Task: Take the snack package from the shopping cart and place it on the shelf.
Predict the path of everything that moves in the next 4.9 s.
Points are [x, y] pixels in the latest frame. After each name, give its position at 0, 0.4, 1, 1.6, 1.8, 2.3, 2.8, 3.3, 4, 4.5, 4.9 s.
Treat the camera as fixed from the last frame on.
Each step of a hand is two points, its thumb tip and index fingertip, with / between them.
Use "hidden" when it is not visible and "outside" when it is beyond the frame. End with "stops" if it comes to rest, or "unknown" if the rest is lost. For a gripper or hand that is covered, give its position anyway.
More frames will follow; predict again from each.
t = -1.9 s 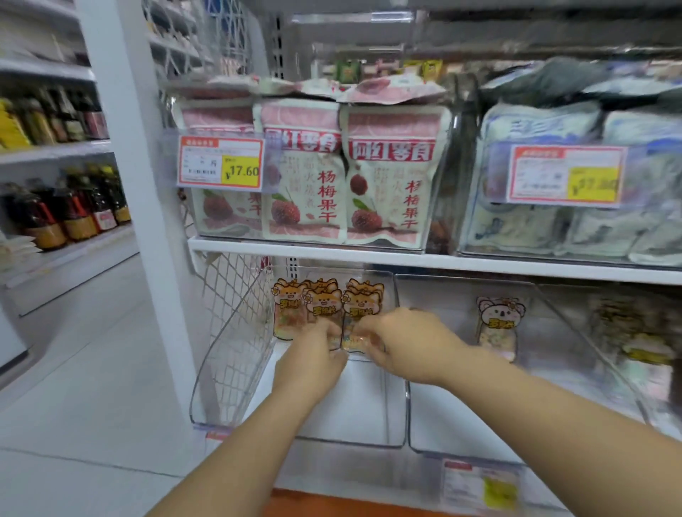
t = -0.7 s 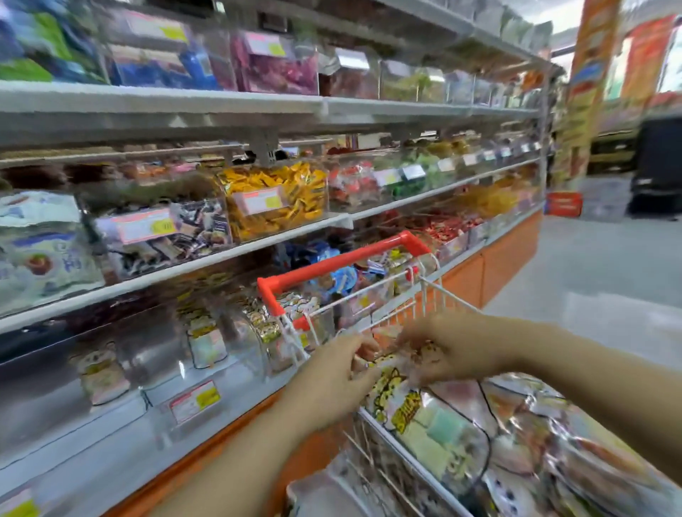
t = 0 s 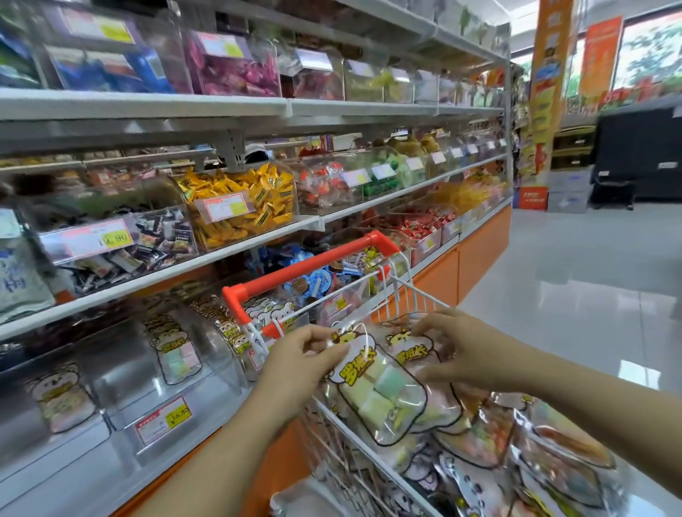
green and yellow marshmallow pack: [375, 386] [339, 371] [330, 391] [308, 349] [302, 345] hidden hidden hidden hidden hidden hidden
pink and green marshmallow pack: [428, 378] [419, 387] [371, 392] [343, 361] [337, 360] [302, 367] [302, 393] [314, 385] [299, 391] [280, 378] [284, 372]
fox pack of colorful candy balls: hidden hidden hidden hidden hidden [375, 334] [369, 398] [392, 397] hidden hidden hidden
pink marshmallow pack: hidden hidden hidden [416, 348] [416, 348] [413, 348] [409, 348] [405, 348] [381, 368] [376, 369] [335, 382]
left hand: [347, 346]/[340, 343] [318, 315]/[323, 321] [317, 324]/[353, 342] [340, 345]/[296, 302] [337, 344]/[289, 306] [287, 353]/[257, 306] [281, 384]/[299, 360] [295, 374]/[312, 353] [280, 379]/[297, 355] [272, 378]/[284, 364] [295, 358]/[312, 361]
right hand: [412, 378]/[405, 334] [413, 376]/[398, 351] [372, 366]/[367, 349] [431, 306]/[418, 289] [416, 319]/[413, 319] [382, 299]/[375, 303] [394, 440]/[381, 424] [432, 345]/[426, 346] [394, 390]/[396, 339] [375, 341]/[350, 292] [338, 330]/[330, 296]

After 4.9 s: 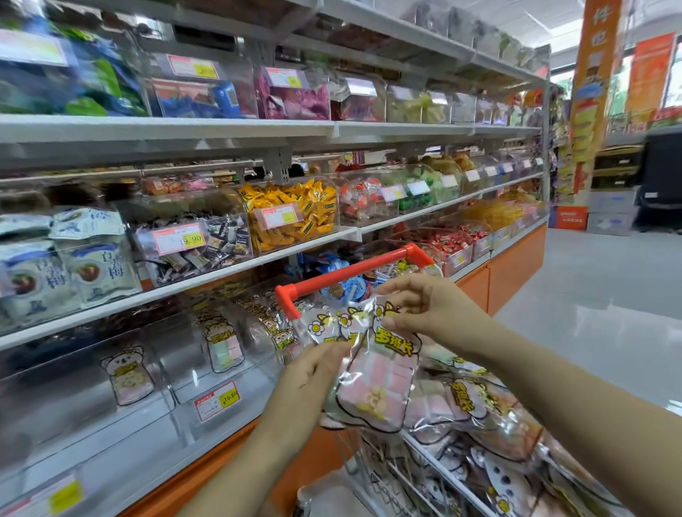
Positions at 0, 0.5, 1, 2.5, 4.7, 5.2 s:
pink and green marshmallow pack: [339, 357] hidden hidden hidden [231, 342] [224, 339]
pink marshmallow pack: [378, 373] [351, 377] [318, 397] [199, 360] hidden hidden
pink marshmallow pack: [442, 403] [432, 402] [440, 378] [208, 327] hidden hidden
left hand: [351, 345]/[361, 352] [340, 371]/[342, 368] [307, 391]/[307, 383] [200, 336]/[199, 319] unknown
right hand: [383, 328]/[377, 298] [428, 413]/[412, 372] [417, 390]/[411, 335] [212, 343]/[218, 335] [223, 363]/[230, 347] unknown

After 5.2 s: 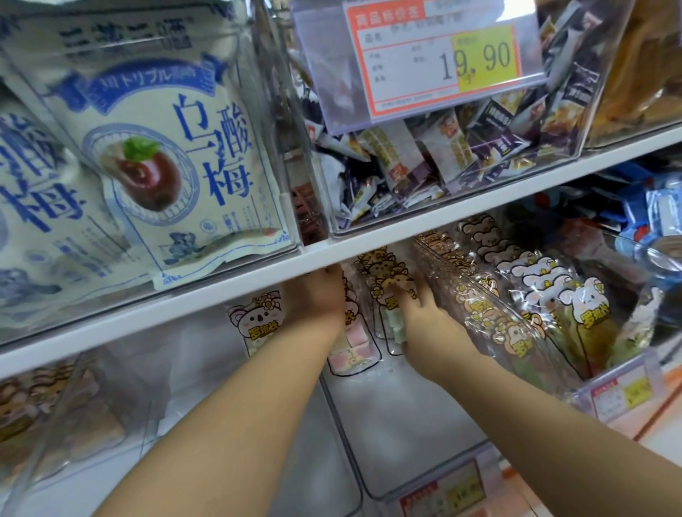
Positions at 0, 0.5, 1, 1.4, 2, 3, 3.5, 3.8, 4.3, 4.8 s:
pink and green marshmallow pack: [401, 304] [399, 307] [404, 312] [408, 317] stops

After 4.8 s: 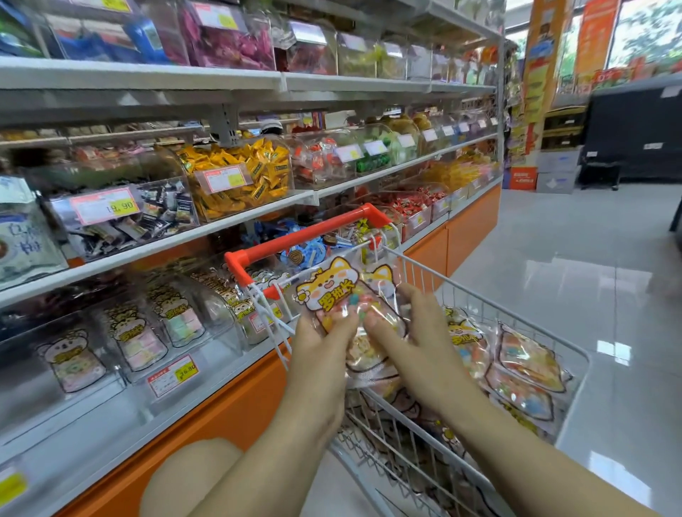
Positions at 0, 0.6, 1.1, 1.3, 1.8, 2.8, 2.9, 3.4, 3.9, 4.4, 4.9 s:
pair of fox candy packs: [350, 318] [382, 340] [364, 346] [328, 340] [144, 389] outside outside outside outside outside outside
fox pack of colorful candy: [527, 360] [519, 376] [483, 282] [357, 345] [170, 383] outside outside outside outside outside outside
left hand: [362, 313]/[345, 296] [386, 343]/[382, 326] [371, 344]/[364, 328] [343, 334]/[356, 330] [208, 357]/[217, 348] outside outside outside outside outside outside
right hand: [364, 319]/[382, 285] [492, 417]/[481, 333] [486, 304]/[469, 272] [367, 369]/[344, 319] [223, 355]/[246, 310] outside outside outside outside outside outside

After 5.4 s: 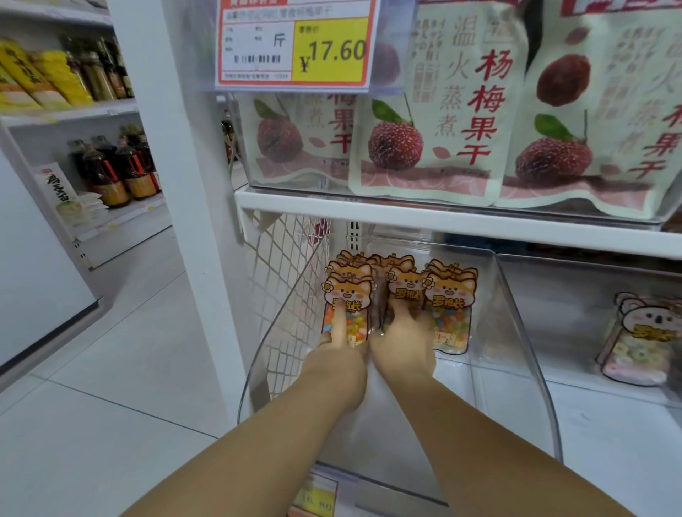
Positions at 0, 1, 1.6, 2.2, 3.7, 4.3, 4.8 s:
left hand: [346, 378]/[371, 330] [343, 394]/[369, 341] [339, 388]/[369, 340] [347, 397]/[366, 338] [380, 387]/[378, 335] unknown
right hand: [376, 329]/[390, 300] [393, 355]/[385, 329] [386, 338]/[380, 288] [381, 350]/[377, 333] [404, 348]/[409, 325] unknown

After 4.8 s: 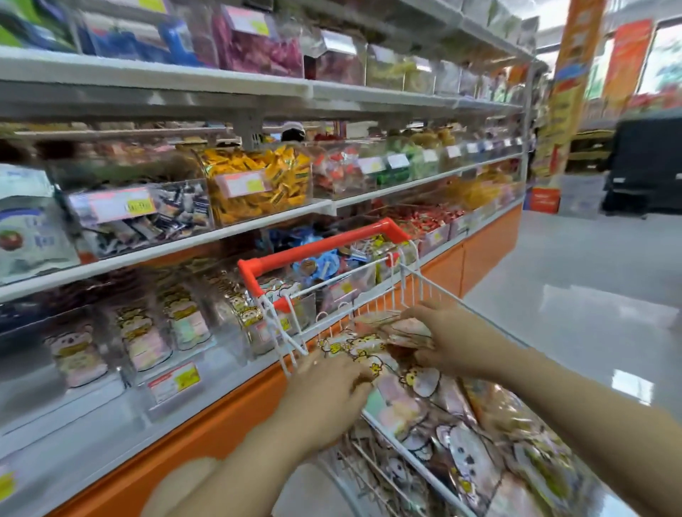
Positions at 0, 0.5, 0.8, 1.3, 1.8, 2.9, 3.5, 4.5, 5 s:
pastel marshmallow pack: hidden hidden [396, 388] [407, 387] [390, 322] [328, 321] [393, 394] hidden hidden
pastel marshmallow pack with yellow cartoon: hidden hidden hidden hidden [467, 358] [450, 369] [389, 332] [314, 348] [148, 394]
green marshmallow pack: hidden hidden hidden hidden hidden hidden hidden [351, 315] [161, 371]
left hand: [369, 378]/[376, 371] [367, 375]/[380, 377] [358, 386]/[360, 408] [394, 371]/[386, 334] [387, 335]/[389, 327] [329, 331]/[330, 319] [407, 351]/[388, 339] [318, 339]/[283, 311] [135, 371]/[143, 371]
right hand: [418, 357]/[400, 316] [430, 345]/[401, 327] [421, 443]/[384, 380] [426, 400]/[402, 361] [482, 365]/[466, 333] [452, 364]/[481, 379] [401, 332]/[416, 327] [358, 298]/[361, 313] [169, 381]/[168, 348]

